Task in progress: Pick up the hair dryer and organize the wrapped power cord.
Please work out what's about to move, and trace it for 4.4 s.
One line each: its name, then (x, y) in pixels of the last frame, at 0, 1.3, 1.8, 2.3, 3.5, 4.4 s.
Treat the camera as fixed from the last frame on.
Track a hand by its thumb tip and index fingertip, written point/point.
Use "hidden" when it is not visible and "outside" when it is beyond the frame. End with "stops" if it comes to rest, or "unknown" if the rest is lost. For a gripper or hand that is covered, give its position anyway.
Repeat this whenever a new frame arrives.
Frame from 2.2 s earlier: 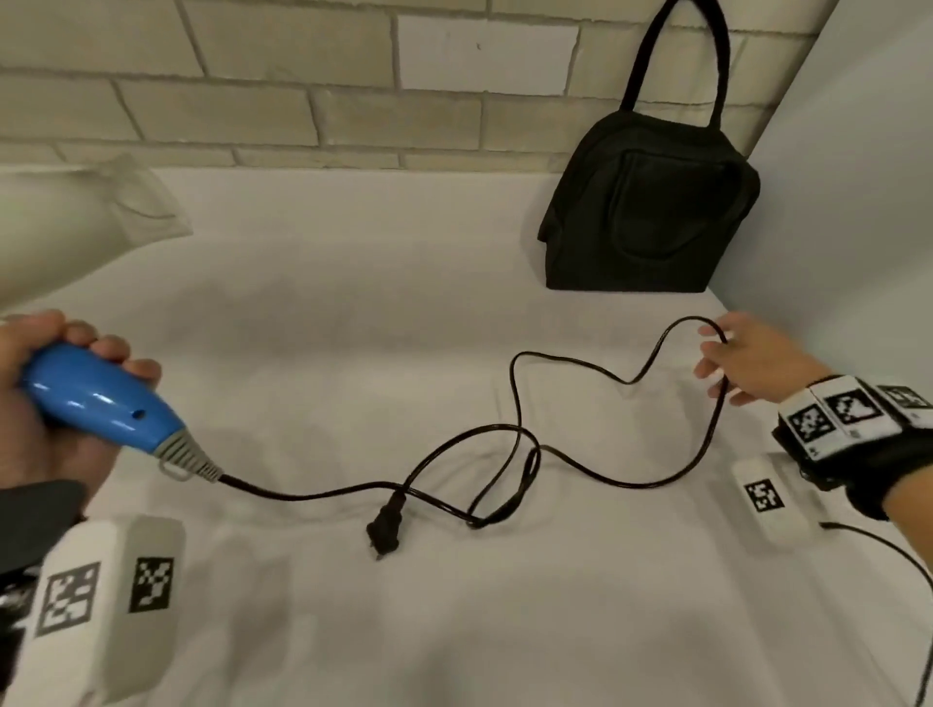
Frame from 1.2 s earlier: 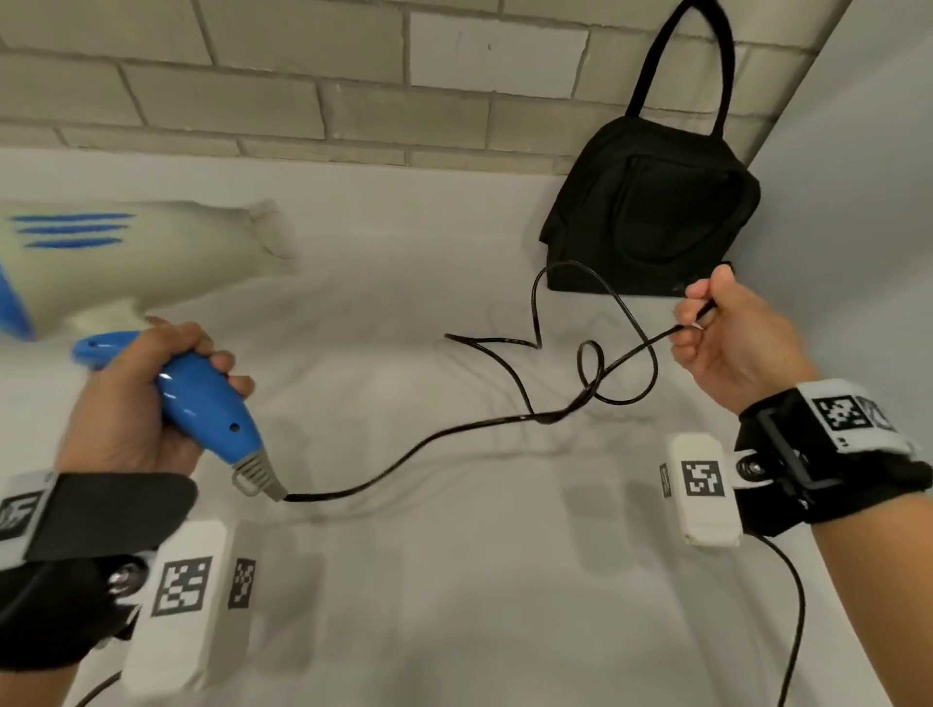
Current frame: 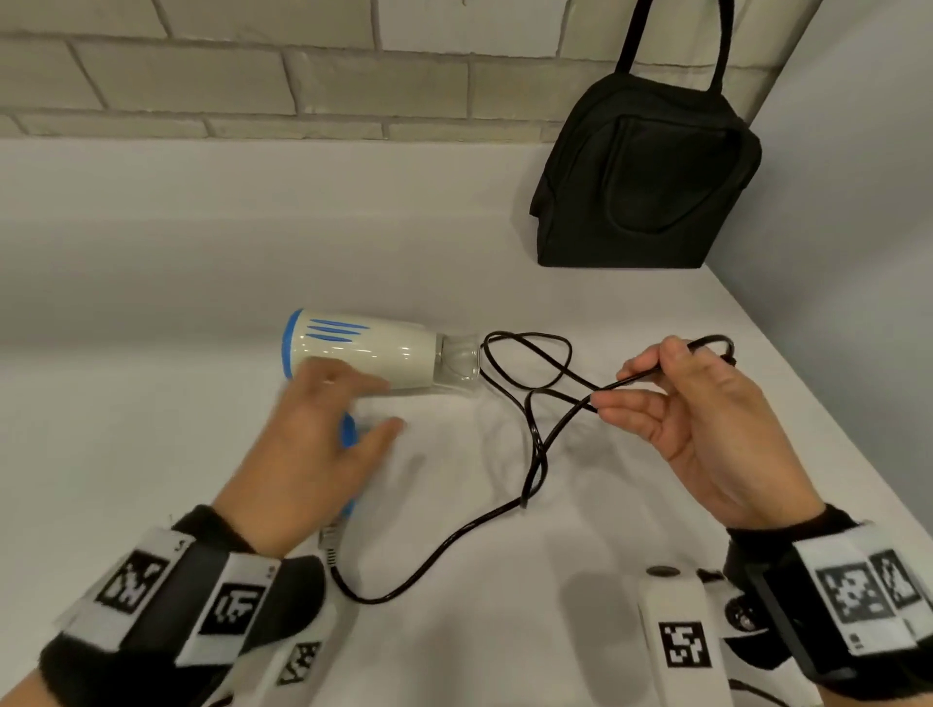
white and blue hair dryer: (364, 357) (364, 357) (364, 357) (364, 357) (333, 350) (331, 363)
black power cord with plug: (536, 423) (503, 447) (523, 432) (499, 390) (416, 489) (474, 415)
left hand: (411, 418)/(397, 379) (618, 305)/(615, 287) (489, 507)/(487, 462) (349, 402)/(356, 446) (387, 382)/(415, 405) (465, 385)/(463, 310)
right hand: (680, 348)/(636, 368) (519, 490)/(532, 383) (620, 378)/(568, 380) (717, 411)/(705, 422) (427, 447)/(414, 449) (444, 473)/(457, 497)

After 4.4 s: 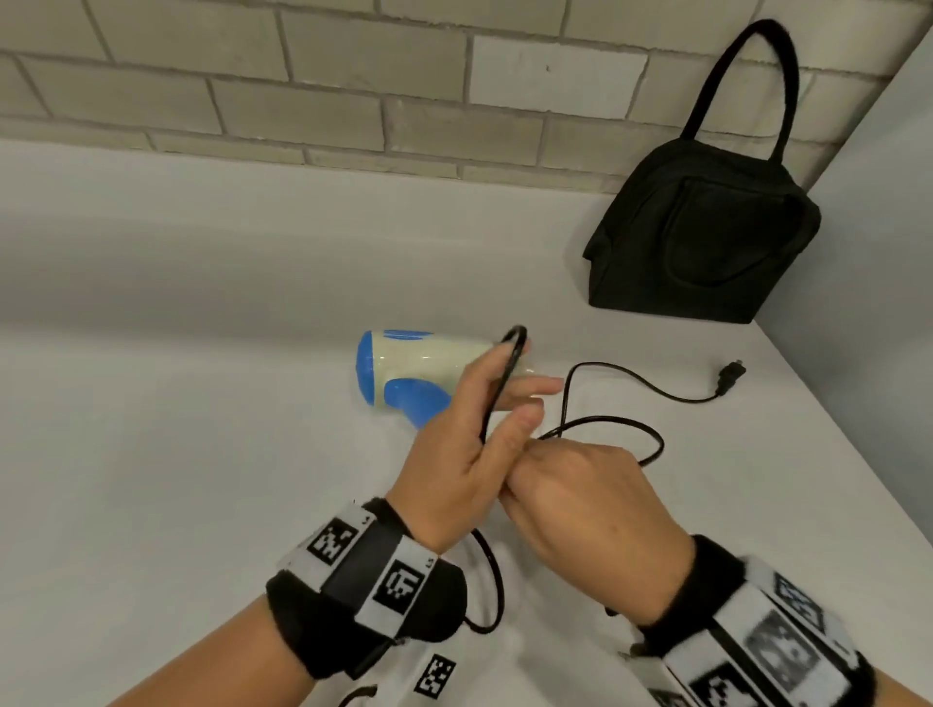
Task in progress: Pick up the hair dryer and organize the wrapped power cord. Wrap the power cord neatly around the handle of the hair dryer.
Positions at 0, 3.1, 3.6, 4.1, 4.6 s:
white and blue hair dryer: (420, 372) (371, 371) (429, 360) (381, 358) (396, 374)
black power cord with plug: (547, 433) (503, 456) (515, 404) (423, 356) (521, 403)
left hand: (554, 402)/(552, 337) (141, 367)/(185, 440) (350, 323)/(352, 425) (420, 377)/(432, 432) (528, 432)/(534, 481)
right hand: (506, 486)/(514, 511) (697, 392)/(698, 401) (560, 403)/(528, 351) (452, 431)/(438, 442) (497, 502)/(480, 485)

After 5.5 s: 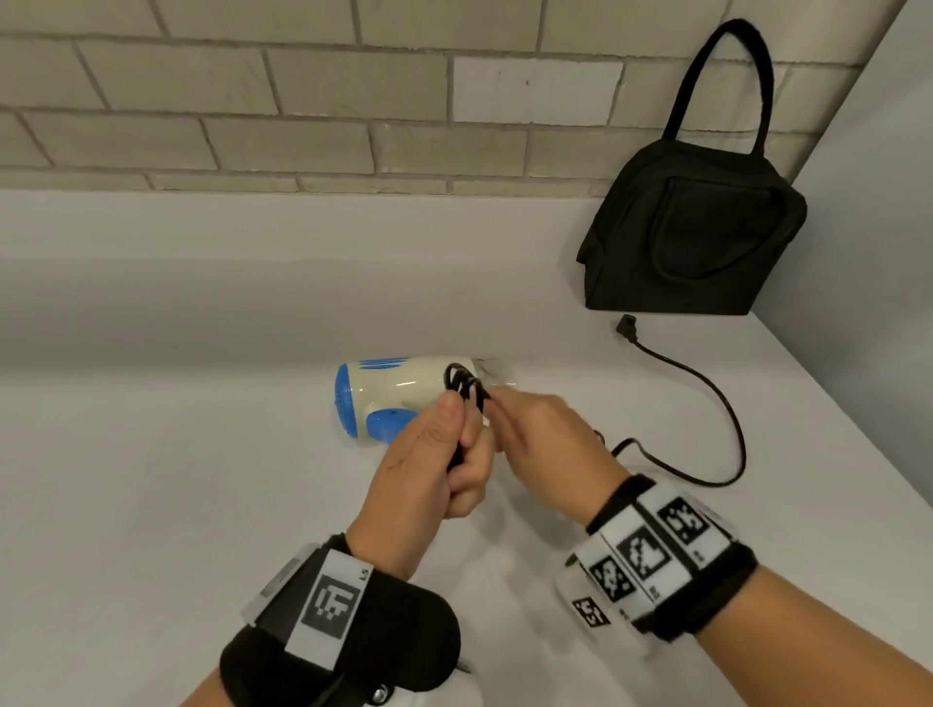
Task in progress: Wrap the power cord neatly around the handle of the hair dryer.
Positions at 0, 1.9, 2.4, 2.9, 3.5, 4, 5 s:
white and blue hair dryer: (401, 394) hidden hidden (379, 382) (430, 361) (414, 381) (428, 369)
black power cord with plug: (466, 391) (483, 358) (475, 406) (478, 384) (490, 375) (479, 415) (478, 378)
right hand: (478, 400)/(465, 407) (854, 345)/(849, 371) (870, 398)/(883, 403) (815, 354)/(811, 382) (542, 397)/(531, 310) (453, 397)/(452, 401) (503, 435)/(517, 467)

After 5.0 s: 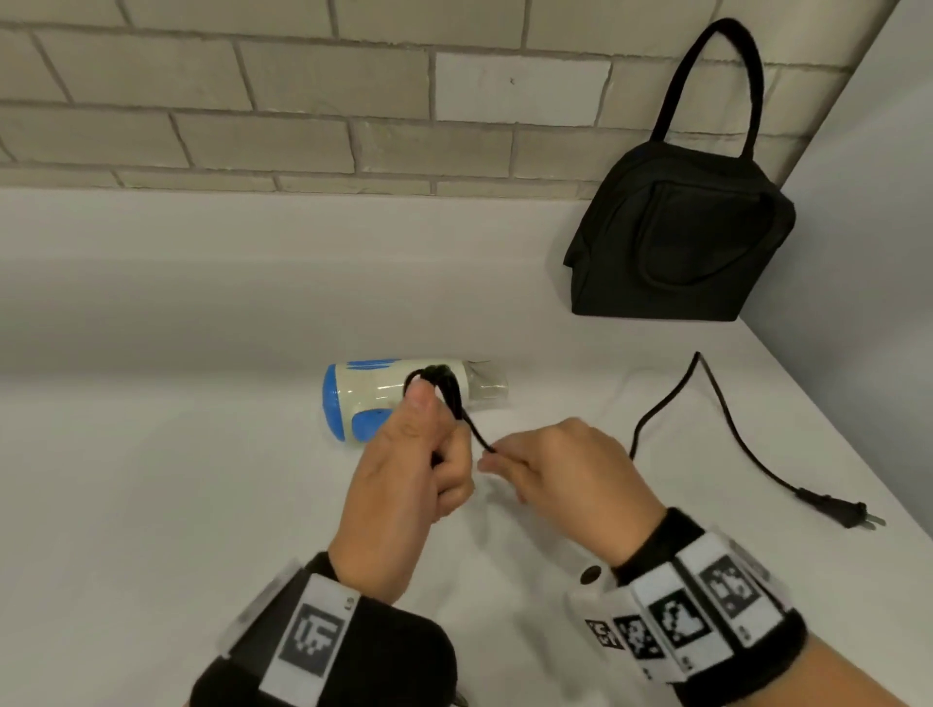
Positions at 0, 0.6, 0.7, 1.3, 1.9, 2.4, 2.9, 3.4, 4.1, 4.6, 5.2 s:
white and blue hair dryer: (388, 394) (400, 395) (398, 397) (397, 409) (408, 386) (400, 401) (398, 405) (406, 406) (409, 391) (405, 400) (404, 411)
black power cord with plug: (449, 396) (489, 440) (489, 457) (497, 492) (431, 424) (486, 445) (488, 475) (460, 479) (427, 446) (478, 447) (465, 491)
left hand: (434, 376)/(424, 474) (509, 474)/(495, 514) (528, 486)/(500, 510) (495, 449)/(479, 530) (393, 379)/(390, 454) (509, 476)/(502, 503) (539, 490)/(511, 494) (457, 458)/(440, 512) (367, 400)/(348, 467) (526, 473)/(499, 494) (498, 485)/(478, 541)
right hand: (478, 453)/(493, 486) (465, 535)/(474, 519) (499, 511)/(499, 478) (461, 472)/(463, 459) (496, 476)/(502, 490) (480, 520)/(479, 520) (538, 469)/(514, 459) (445, 460)/(432, 455) (538, 434)/(517, 429) (500, 540)/(512, 560) (472, 543)/(479, 548)

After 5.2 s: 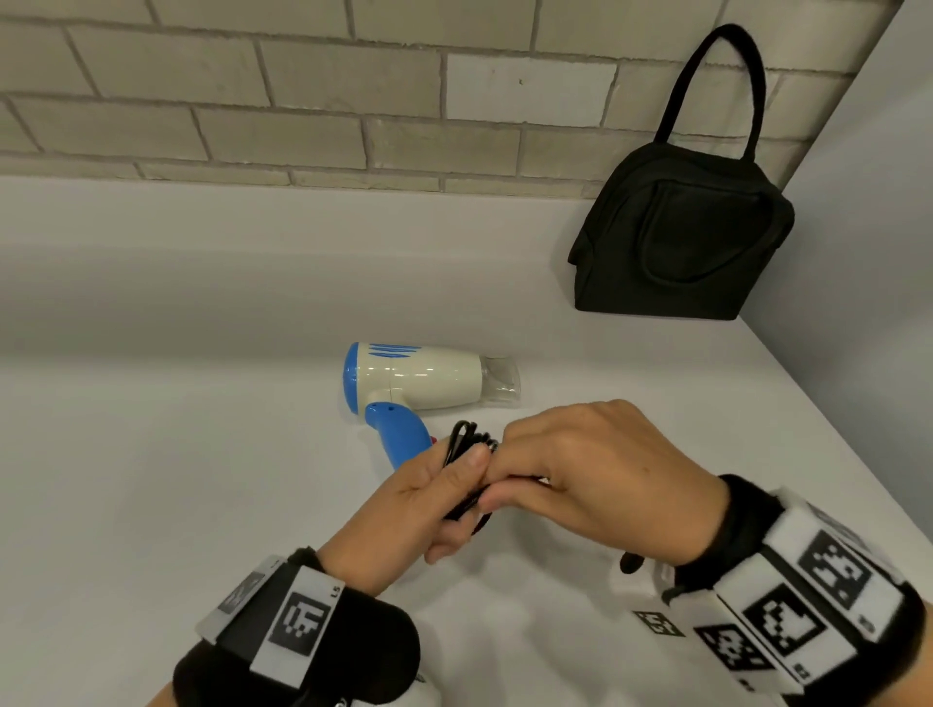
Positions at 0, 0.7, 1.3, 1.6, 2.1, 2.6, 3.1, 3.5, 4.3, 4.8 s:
white and blue hair dryer: (413, 383) (407, 387) (412, 386) (416, 377) (416, 375) (414, 367) (409, 375) (408, 377) (411, 363) (416, 366)
black power cord with plug: (468, 459) (461, 529) (468, 494) (473, 480) (483, 464) (454, 463) (459, 485) (473, 479) (482, 455) (518, 446)
left hand: (499, 453)/(479, 506) (493, 539)/(460, 555) (502, 488)/(488, 524) (500, 457)/(460, 436) (479, 432)/(478, 422) (455, 418)/(440, 397) (462, 436)/(469, 437) (463, 427)/(470, 437) (456, 418)/(458, 415) (502, 444)/(492, 372)
right hand: (474, 505)/(480, 515) (442, 467)/(411, 441) (479, 495)/(445, 444) (476, 469)/(466, 438) (491, 439)/(476, 409) (470, 452)/(450, 405) (472, 458)/(473, 402) (466, 476)/(460, 421) (503, 436)/(495, 405) (544, 402)/(544, 383)

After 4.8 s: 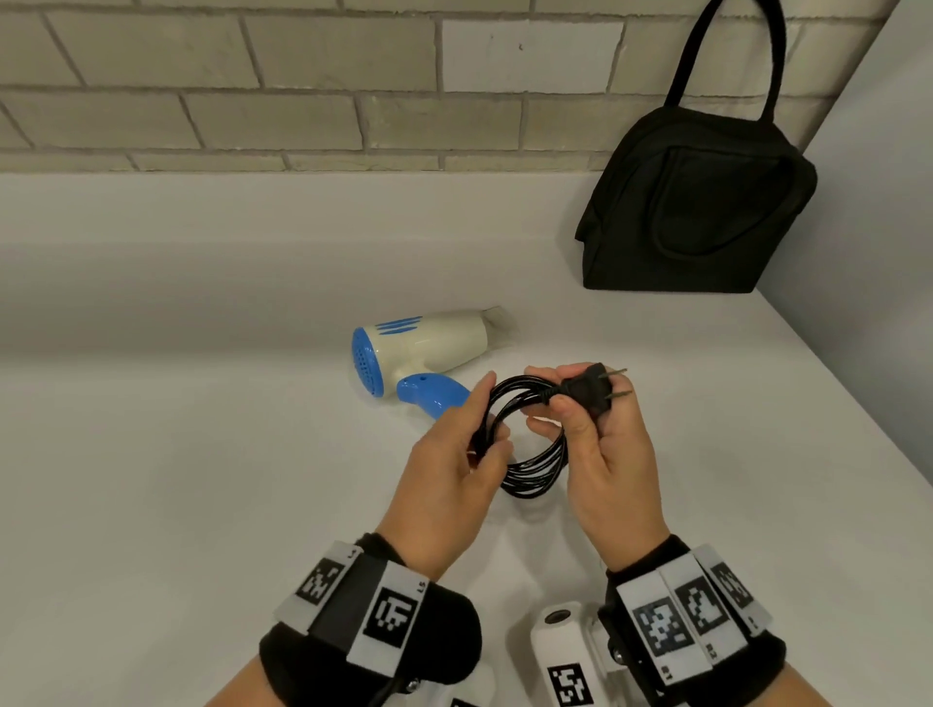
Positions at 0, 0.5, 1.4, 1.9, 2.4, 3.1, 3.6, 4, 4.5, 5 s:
black power cord with plug: (528, 433) (522, 437) (523, 455) (520, 462) (504, 458) (505, 456) (497, 448) (509, 461) (511, 455) (518, 460)
left hand: (511, 431)/(499, 357) (476, 447)/(508, 377) (502, 422)/(510, 374) (520, 441)/(513, 417) (507, 430)/(487, 396) (508, 430)/(496, 398) (509, 414)/(512, 440) (499, 406)/(515, 429) (470, 382)/(520, 394) (472, 414)/(507, 412)
right hand: (554, 388)/(553, 368) (600, 371)/(575, 354) (502, 434)/(508, 406) (526, 442)/(517, 415) (514, 444)/(507, 392) (507, 474)/(519, 390) (521, 462)/(494, 418) (519, 448)/(503, 419) (516, 429)/(522, 391) (534, 406)/(524, 387)

